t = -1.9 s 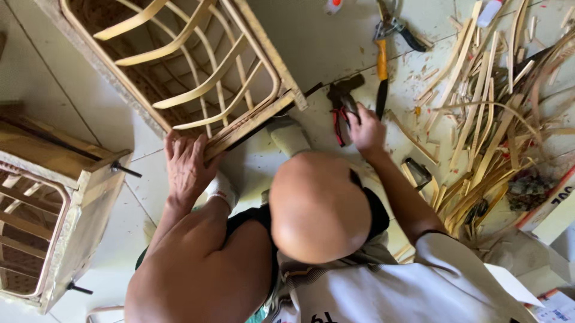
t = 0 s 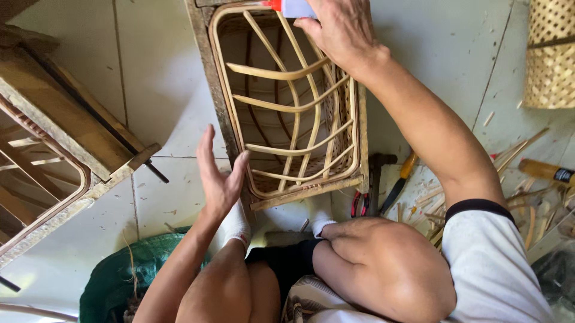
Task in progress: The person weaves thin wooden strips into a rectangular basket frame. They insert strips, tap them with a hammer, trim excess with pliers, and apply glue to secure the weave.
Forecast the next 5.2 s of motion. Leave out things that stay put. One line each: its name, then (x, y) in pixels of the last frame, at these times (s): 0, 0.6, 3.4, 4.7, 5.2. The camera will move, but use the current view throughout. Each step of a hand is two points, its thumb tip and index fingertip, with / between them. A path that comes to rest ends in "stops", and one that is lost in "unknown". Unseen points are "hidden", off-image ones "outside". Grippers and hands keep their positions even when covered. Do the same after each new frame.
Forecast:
small glue bottle with red nozzle: hidden (282, 5) (308, 3) outside (346, 3)

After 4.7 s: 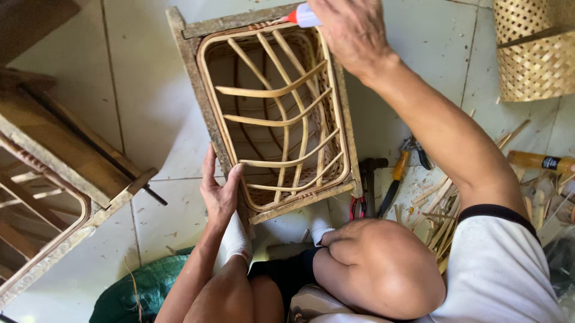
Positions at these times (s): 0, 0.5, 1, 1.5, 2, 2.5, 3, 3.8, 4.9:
small glue bottle with red nozzle: (304, 16) (320, 21) (346, 104) (341, 123) (344, 152) (349, 171) (361, 200) (345, 197) (307, 202)
left hand: (239, 168)/(210, 144) (236, 171)/(209, 147) (231, 173)/(206, 150) (227, 173)/(202, 150) (226, 168)/(201, 146) (228, 167)/(200, 145) (227, 161)/(199, 145) (252, 214)/(227, 180) (254, 209)/(229, 174)
right hand: (320, 9)/outside (338, 12)/(332, 7) (352, 103)/(343, 112) (349, 126)/(341, 128) (345, 154)/(343, 159) (350, 174)/(348, 180) (357, 208)/(364, 193) (357, 200)/(353, 189) (316, 202)/(313, 194)

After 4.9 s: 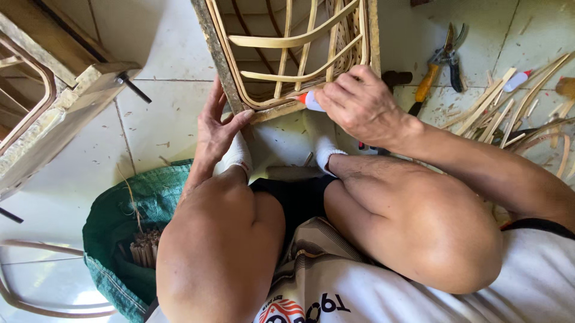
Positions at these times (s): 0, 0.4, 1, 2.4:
small glue bottle with red nozzle: (313, 100) (291, 104) (377, 66) (360, 92)
left hand: (251, 115)/(221, 70) (249, 114)/(221, 74) (250, 128)/(218, 81) (253, 126)/(217, 79)
right hand: (324, 101)/(321, 88) (299, 107)/(301, 99) (377, 81)/(387, 52) (372, 96)/(368, 81)

